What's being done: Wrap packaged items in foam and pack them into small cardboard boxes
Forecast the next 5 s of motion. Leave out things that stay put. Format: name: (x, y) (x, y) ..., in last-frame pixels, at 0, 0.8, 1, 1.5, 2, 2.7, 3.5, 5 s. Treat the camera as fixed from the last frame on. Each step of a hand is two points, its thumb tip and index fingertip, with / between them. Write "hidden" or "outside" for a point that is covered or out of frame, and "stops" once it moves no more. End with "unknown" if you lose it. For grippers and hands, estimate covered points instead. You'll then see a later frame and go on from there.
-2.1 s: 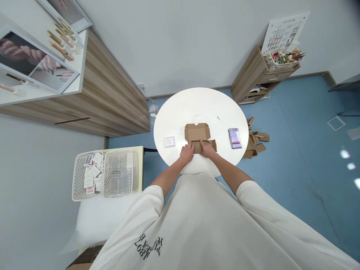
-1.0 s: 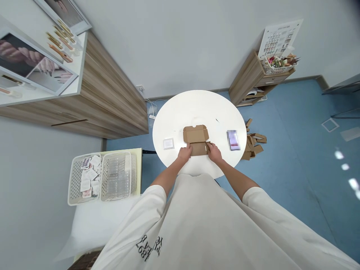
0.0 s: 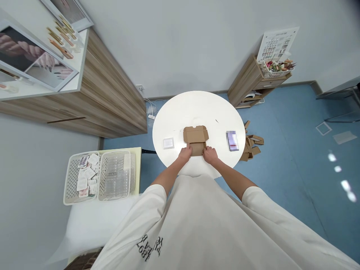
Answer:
foam-wrapped plastic case: (168, 143) (168, 143) (168, 143) (168, 143) (168, 143) (170, 142) (199, 150) (198, 150)
left hand: (189, 157)/(192, 149) (188, 157)/(191, 151) (189, 158)/(191, 152) (168, 146)/(166, 143) (168, 144)/(162, 142) (171, 146)/(167, 144) (196, 153)/(199, 148) (185, 148)/(187, 145)
right hand: (204, 154)/(204, 151) (203, 157)/(202, 147) (204, 157)/(200, 145) (205, 156)/(201, 144) (205, 156)/(201, 143) (205, 156)/(201, 142) (205, 156)/(203, 140) unknown

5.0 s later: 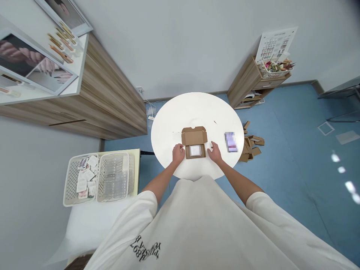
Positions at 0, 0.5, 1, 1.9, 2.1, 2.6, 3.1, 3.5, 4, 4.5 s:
left hand: (183, 150)/(184, 146) (185, 142)/(184, 138) (180, 136)/(185, 137) (186, 156)/(187, 149) (187, 157)/(186, 148) (187, 154)/(185, 143) (185, 146)/(184, 142) (184, 146)/(185, 141) (183, 146)/(186, 141) (185, 155)/(185, 142)

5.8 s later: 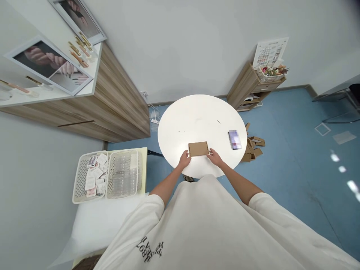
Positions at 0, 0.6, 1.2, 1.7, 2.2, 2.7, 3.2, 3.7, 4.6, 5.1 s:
small brown cardboard box: (199, 149) (199, 152) (210, 147) (244, 148) (278, 142) hidden hidden hidden hidden hidden
left hand: (191, 158)/(188, 150) (194, 158)/(191, 151) (205, 155)/(202, 146) (238, 155)/(235, 145) (272, 151)/(268, 141) (265, 156)/(263, 148) (257, 156)/(255, 147) (235, 156)/(232, 147) (189, 165)/(187, 157) (179, 178)/(176, 172)
right hand: (207, 155)/(210, 148) (205, 157)/(204, 152) (217, 154)/(216, 149) (254, 153)/(250, 150) (286, 149)/(286, 145) (275, 158)/(272, 155) (266, 157)/(262, 153) (246, 154)/(242, 149) (203, 158)/(199, 155) (188, 165)/(183, 164)

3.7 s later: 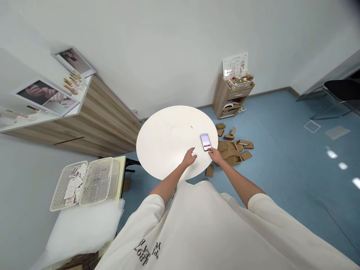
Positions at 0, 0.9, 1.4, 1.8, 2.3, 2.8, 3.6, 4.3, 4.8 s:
clear hinged plastic case: hidden hidden hidden hidden hidden (98, 183) (99, 182) (111, 165) (156, 157)
left hand: (196, 156)/(195, 148) (153, 167)/(153, 161) (143, 180)/(142, 175) (121, 183)/(122, 177) (94, 191)/(96, 183) (95, 189)/(95, 181) (97, 188)/(96, 181) (108, 173)/(107, 163) (152, 162)/(154, 154)
right hand: (210, 153)/(207, 150) (166, 160)/(164, 158) (153, 168)/(150, 167) (134, 171)/(131, 170) (105, 182)/(104, 180) (101, 180)/(103, 179) (103, 179)/(104, 178) (117, 166)/(116, 163) (162, 158)/(160, 156)

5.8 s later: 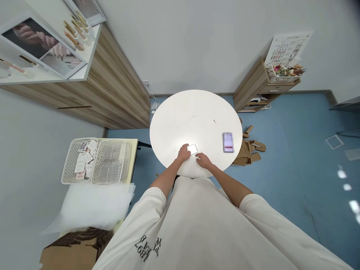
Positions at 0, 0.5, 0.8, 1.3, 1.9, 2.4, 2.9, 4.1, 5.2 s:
left hand: (189, 153)/(189, 145) (190, 156)/(189, 147) (188, 157)/(187, 150) (187, 154)/(186, 147) (187, 149)/(187, 147) (188, 149)/(187, 147) (188, 150)/(187, 147) (188, 155)/(187, 150) (154, 161)/(153, 157)
right hand: (198, 159)/(195, 156) (195, 157)/(194, 152) (195, 156)/(193, 151) (196, 152)/(194, 149) (194, 149)/(192, 150) (197, 151)/(195, 152) (196, 151)/(194, 151) (195, 154)/(193, 151) (175, 154)/(171, 152)

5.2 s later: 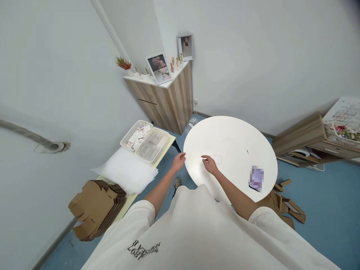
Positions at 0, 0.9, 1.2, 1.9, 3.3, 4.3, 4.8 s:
card of press-on nails: hidden hidden hidden (132, 141) (208, 157) (216, 166) (214, 166)
left hand: (186, 158)/(187, 154) (132, 145)/(134, 142) (133, 145)/(136, 141) (130, 141)/(133, 140) (204, 153)/(206, 152) (210, 169)/(210, 167) (208, 166)/(209, 164)
right hand: (205, 160)/(201, 157) (150, 144)/(147, 144) (143, 143)/(140, 143) (144, 145)/(141, 145) (211, 160)/(213, 159) (218, 170)/(218, 170) (221, 171)/(218, 170)

